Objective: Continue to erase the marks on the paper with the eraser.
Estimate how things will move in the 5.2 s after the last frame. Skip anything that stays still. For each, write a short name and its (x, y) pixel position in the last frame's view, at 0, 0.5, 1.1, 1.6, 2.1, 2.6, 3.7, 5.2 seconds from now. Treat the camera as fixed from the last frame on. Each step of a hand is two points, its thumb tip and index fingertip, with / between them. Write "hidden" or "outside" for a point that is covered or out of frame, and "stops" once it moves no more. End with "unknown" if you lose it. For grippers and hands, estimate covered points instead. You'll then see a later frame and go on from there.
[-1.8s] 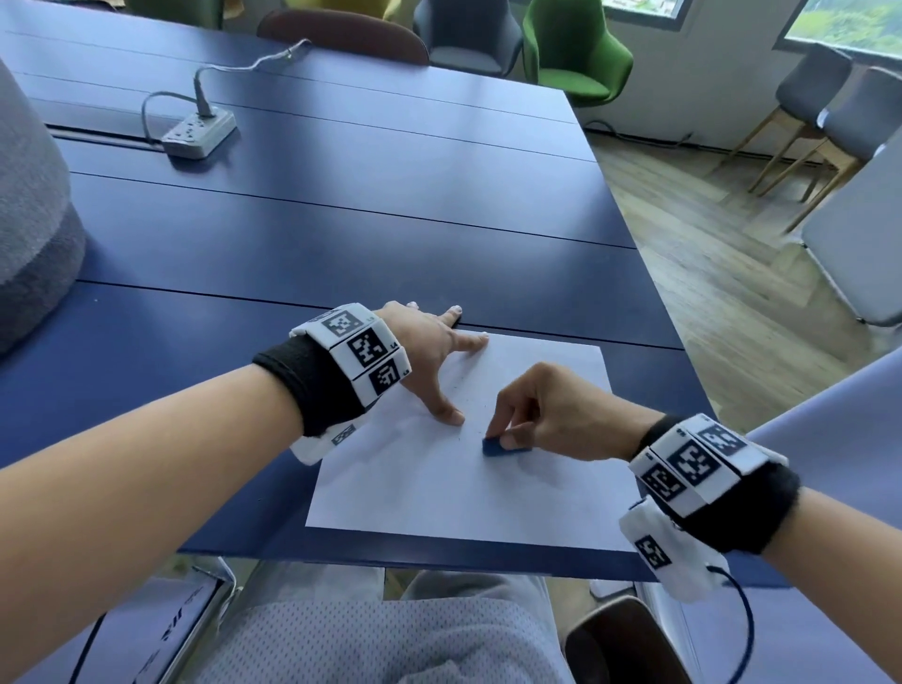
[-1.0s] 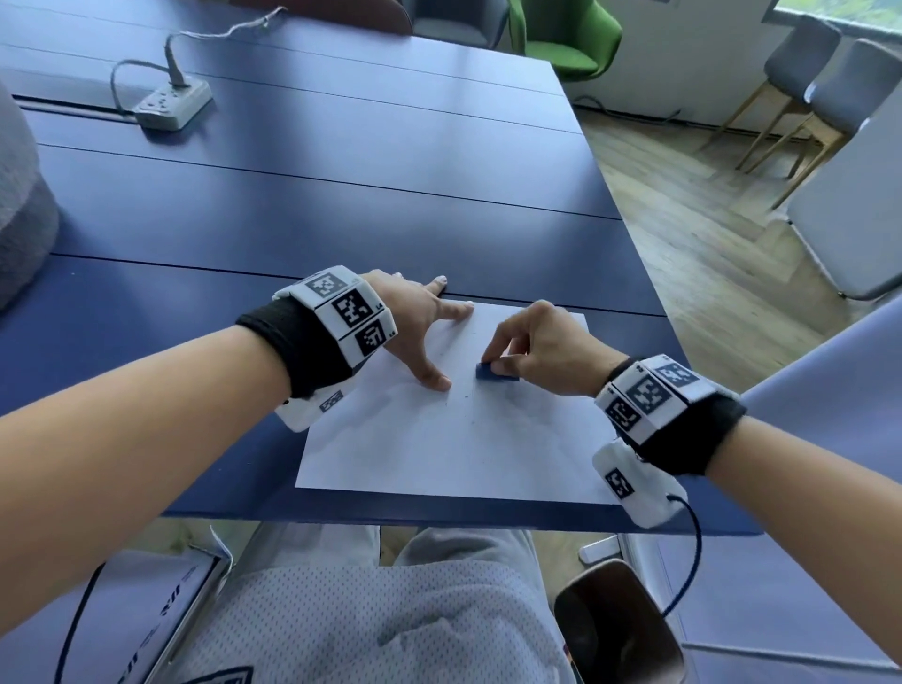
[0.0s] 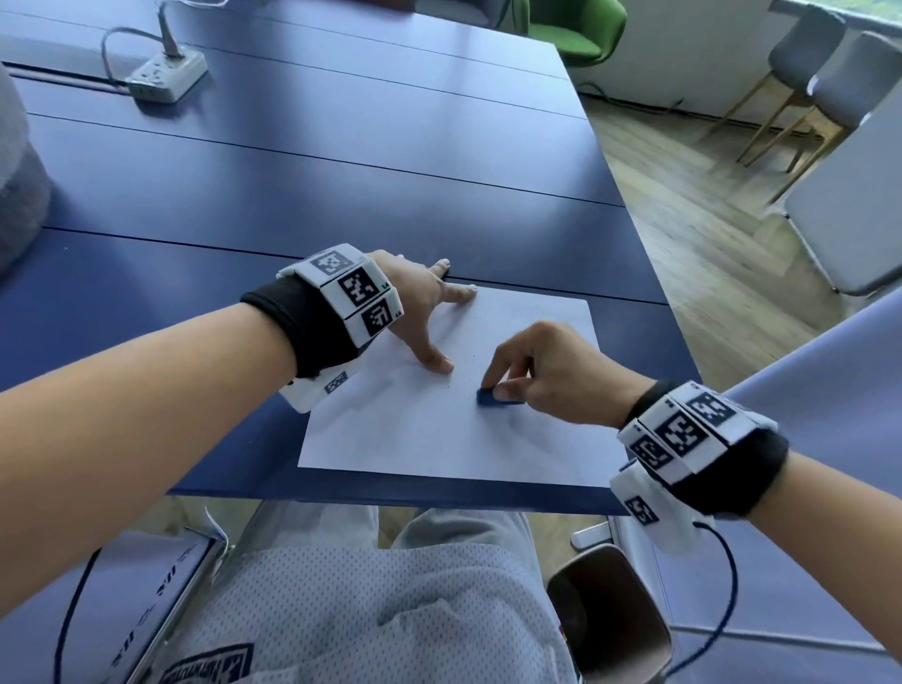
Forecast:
small blue eraser: (495, 398) (502, 359) (508, 349) (505, 426) (497, 361) (500, 308) (497, 352) (511, 426)
right hand: (497, 395)/(483, 393) (502, 352)/(493, 352) (510, 350)/(503, 350) (506, 418)/(495, 419) (498, 353)/(491, 351) (500, 300)/(496, 301) (499, 349)/(491, 349) (509, 417)/(501, 419)

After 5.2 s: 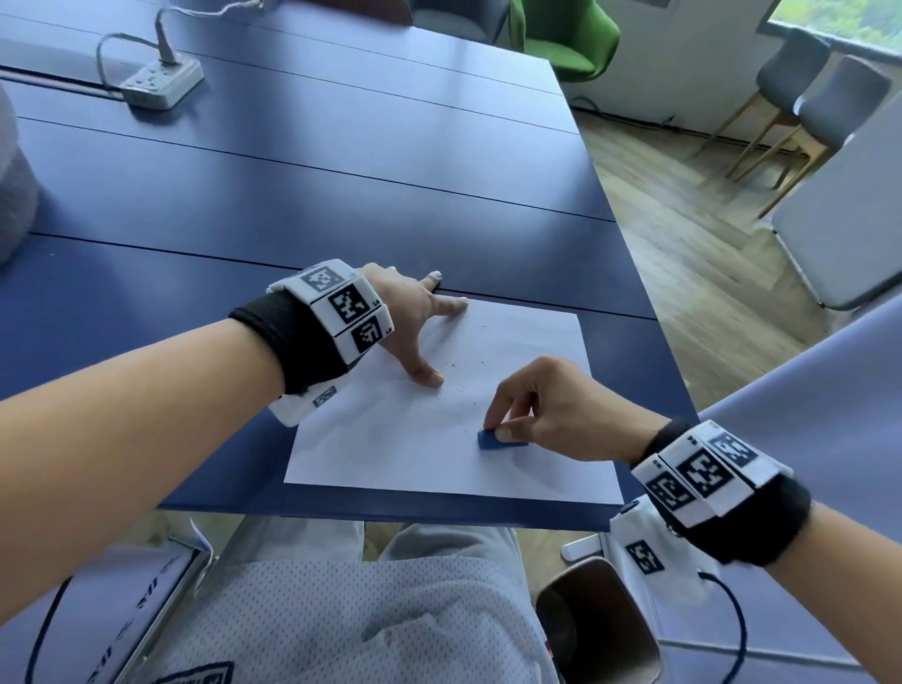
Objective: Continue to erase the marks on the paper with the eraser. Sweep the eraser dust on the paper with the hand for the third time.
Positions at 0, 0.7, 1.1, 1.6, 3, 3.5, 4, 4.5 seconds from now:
small blue eraser: (499, 440) (500, 372) (513, 390) (545, 435) (567, 418) (566, 419) (566, 420) (545, 426)
left hand: (444, 390)/(468, 299) (445, 387)/(467, 296) (443, 390)/(467, 298) (435, 369)/(441, 293) (473, 458)/(425, 375) (418, 443)/(358, 367) (385, 438)/(332, 366) (523, 359)/(498, 289)
right hand: (498, 431)/(489, 433) (501, 365)/(494, 365) (517, 383)/(507, 379) (550, 441)/(539, 433) (572, 422)/(559, 415) (571, 422)/(558, 418) (570, 426)/(557, 419) (549, 429)/(533, 421)

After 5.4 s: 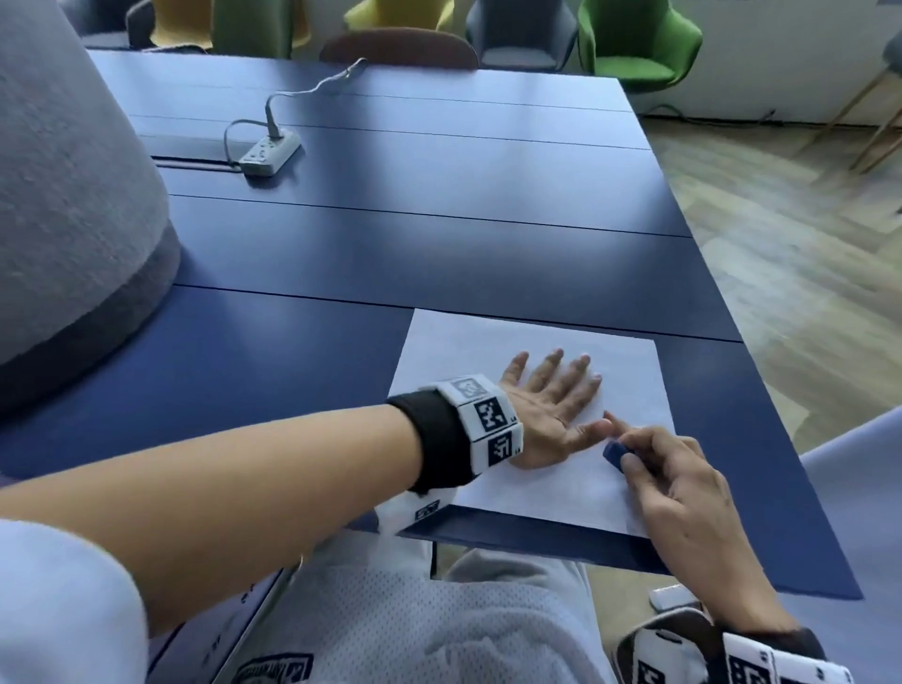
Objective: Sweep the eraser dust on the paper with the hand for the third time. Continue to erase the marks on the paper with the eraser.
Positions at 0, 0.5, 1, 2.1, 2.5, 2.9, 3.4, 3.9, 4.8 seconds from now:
small blue eraser: (619, 454) (600, 466) (601, 466) (594, 352) (559, 357) (546, 361) (547, 357) (567, 359) (576, 359)
left hand: (600, 432)/(587, 375) (504, 410)/(471, 348) (535, 459)/(523, 386) (536, 414)/(543, 333) (536, 413)/(544, 328) stops
right hand: (620, 461)/(606, 460) (603, 467)/(589, 466) (603, 469)/(586, 468) (593, 350)/(604, 354) (562, 355)/(566, 356) (543, 353)/(546, 357) (546, 348)/(551, 352) (561, 348)/(567, 349) (570, 350)/(578, 351)

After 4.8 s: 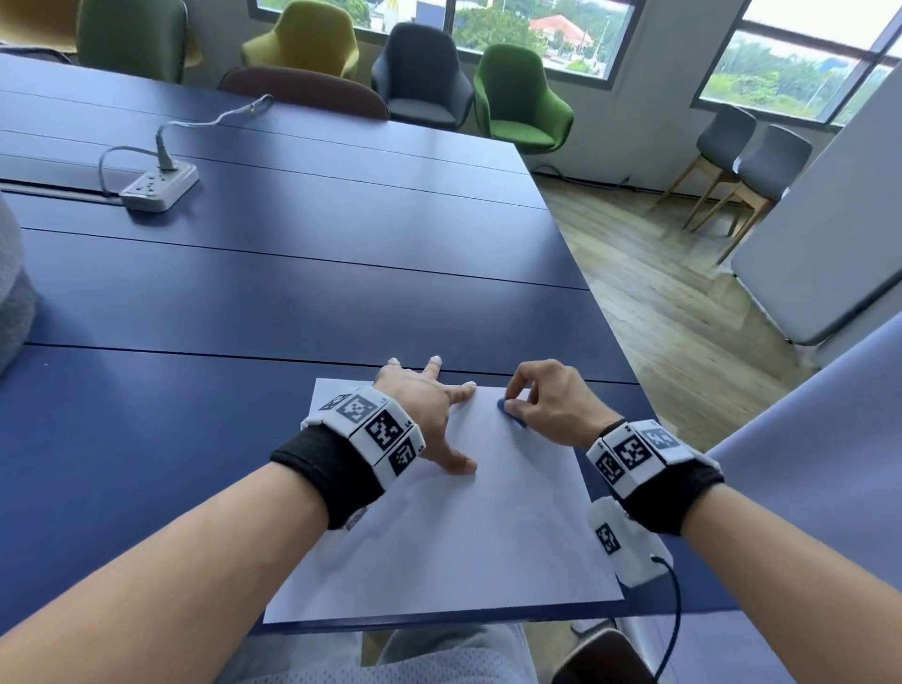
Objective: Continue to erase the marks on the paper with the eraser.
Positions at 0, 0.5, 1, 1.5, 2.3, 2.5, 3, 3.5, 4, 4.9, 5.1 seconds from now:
small blue eraser: (509, 410) (511, 429) (538, 411) (548, 400) (520, 416) (500, 447) (514, 432) (514, 440) (514, 465) (529, 481) (545, 445)
left hand: (480, 468)/(477, 379) (480, 469)/(477, 380) (479, 470)/(477, 381) (495, 476)/(511, 391) (487, 493)/(528, 386) (485, 491)/(527, 389) (486, 495)/(524, 388) (484, 494)/(519, 388) stops
right hand: (503, 402)/(510, 403) (508, 415)/(514, 418) (534, 401)/(540, 404) (544, 392)/(549, 395) (515, 410)/(516, 410) (495, 445)/(497, 445) (508, 430)/(510, 431) (510, 434)/(512, 435) (510, 456)/(514, 458) (524, 473)/(530, 472) (536, 441)/(541, 441)

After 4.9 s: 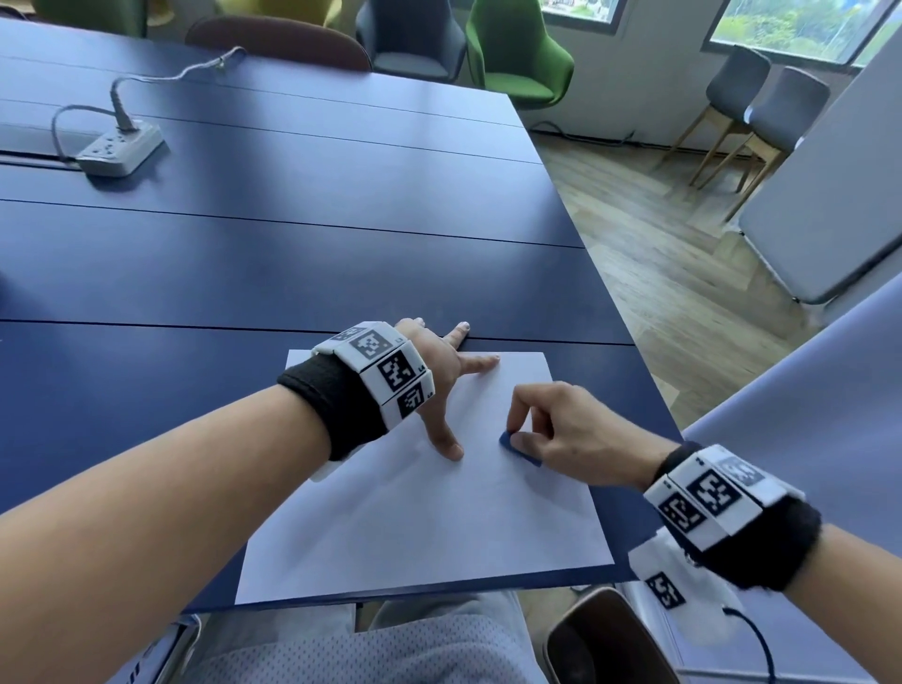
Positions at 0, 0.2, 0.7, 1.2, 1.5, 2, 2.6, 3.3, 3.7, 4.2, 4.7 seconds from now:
small blue eraser: (516, 447) (533, 410) (495, 439) (503, 424) (497, 420) (492, 456) (493, 501) (501, 442) (504, 399) (519, 457) (537, 419)
left hand: (465, 463)/(500, 351) (466, 463)/(501, 353) (468, 462)/(501, 350) (458, 480)/(504, 355) stops
right hand: (510, 440)/(516, 439) (524, 406)/(529, 406) (489, 432)/(493, 429) (498, 420)/(501, 419) (493, 417)/(498, 415) (487, 450)/(488, 449) (492, 493)/(484, 492) (500, 437)/(494, 438) (499, 395)/(494, 396) (514, 456)/(507, 454) (530, 415)/(524, 417)

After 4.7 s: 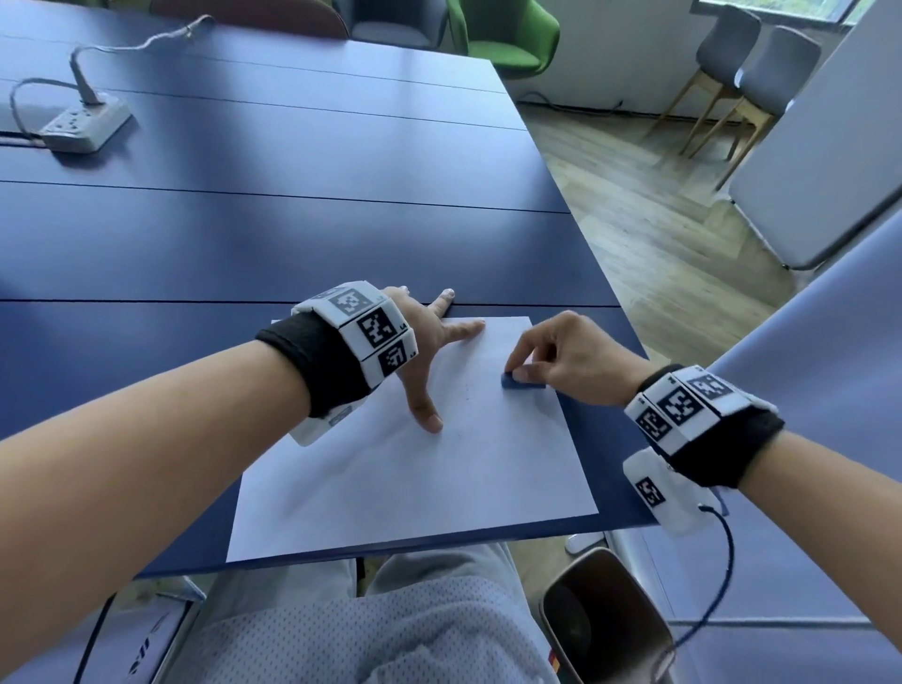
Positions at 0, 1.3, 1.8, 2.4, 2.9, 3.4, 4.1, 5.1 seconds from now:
small blue eraser: (520, 381) (525, 417) (529, 401) (521, 427) (521, 417) (517, 432) (528, 425) (504, 475)
left hand: (443, 435)/(487, 318) (447, 462)/(518, 356) (449, 462)/(518, 354) (448, 461)/(518, 354) (448, 461)/(519, 354) stops
right hand: (513, 378)/(508, 379) (517, 402)/(528, 410) (520, 388)/(528, 394) (515, 411)/(521, 417) (512, 409)/(515, 412) (511, 423)/(518, 432) (525, 419)/(529, 424) (504, 452)/(517, 467)

